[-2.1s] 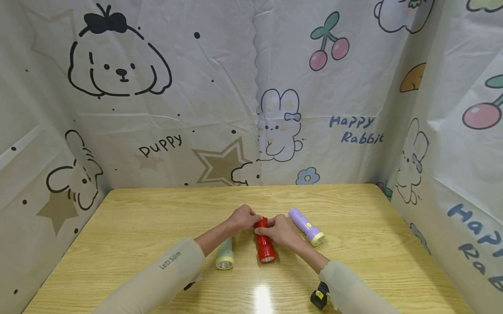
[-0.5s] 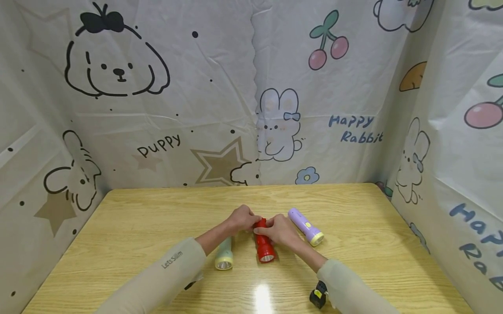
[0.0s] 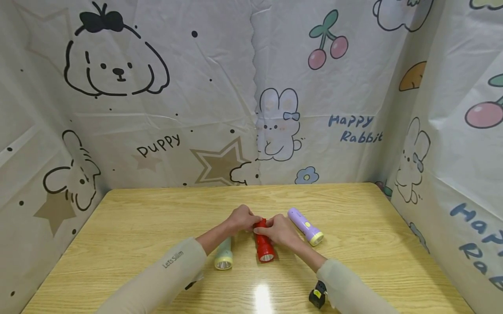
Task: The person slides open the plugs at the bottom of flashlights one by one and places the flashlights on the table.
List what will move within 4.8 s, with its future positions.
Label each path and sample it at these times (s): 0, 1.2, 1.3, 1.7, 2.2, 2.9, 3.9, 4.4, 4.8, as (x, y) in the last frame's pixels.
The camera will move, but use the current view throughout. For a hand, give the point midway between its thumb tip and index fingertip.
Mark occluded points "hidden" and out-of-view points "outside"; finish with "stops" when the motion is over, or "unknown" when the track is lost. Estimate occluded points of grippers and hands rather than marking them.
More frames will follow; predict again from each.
right hand: (255, 230) (256, 223) (257, 220) (260, 215) (267, 208) (281, 202) (292, 208) (296, 212) (296, 215)

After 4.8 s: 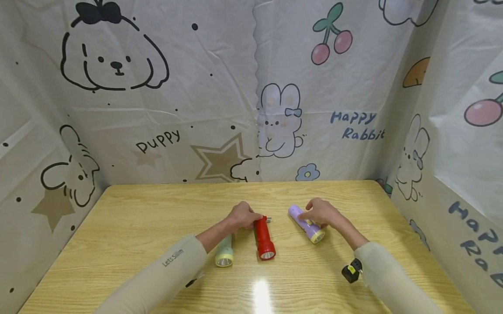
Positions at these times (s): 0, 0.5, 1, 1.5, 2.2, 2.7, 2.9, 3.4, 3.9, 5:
purple flashlight: (307, 224) (306, 224) (306, 224) (306, 224) (304, 216) (301, 214) (299, 211) (298, 208) (296, 204) (294, 197)
right hand: (297, 212) (295, 214) (294, 216) (293, 218) (292, 209) (289, 205) (288, 203) (286, 199) (286, 196) (284, 194)

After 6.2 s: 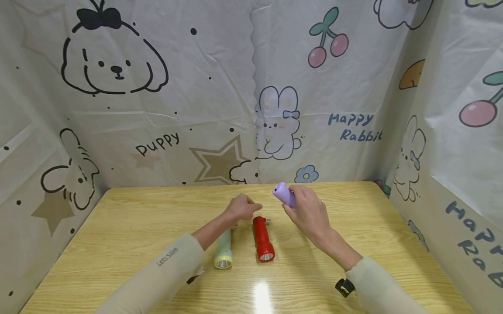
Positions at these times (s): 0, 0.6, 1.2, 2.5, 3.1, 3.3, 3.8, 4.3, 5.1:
left hand: (254, 207) (255, 200) (264, 192) (271, 183) (273, 185) (274, 186) (274, 187) stops

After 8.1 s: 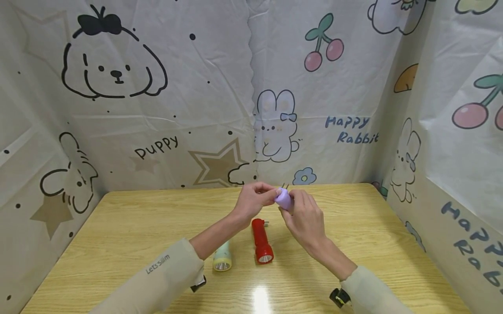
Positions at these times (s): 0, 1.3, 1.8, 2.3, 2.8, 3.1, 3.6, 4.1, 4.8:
purple flashlight: (285, 201) (283, 202) (284, 202) (285, 204) (285, 206) (286, 208) (287, 213) (288, 218) (291, 227)
left hand: (272, 191) (270, 192) (271, 192) (274, 195) (273, 198) (274, 198) (276, 203) (275, 205) (276, 209)
right hand: (279, 200) (277, 201) (279, 201) (280, 204) (281, 207) (281, 209) (282, 213) (281, 215) (282, 220)

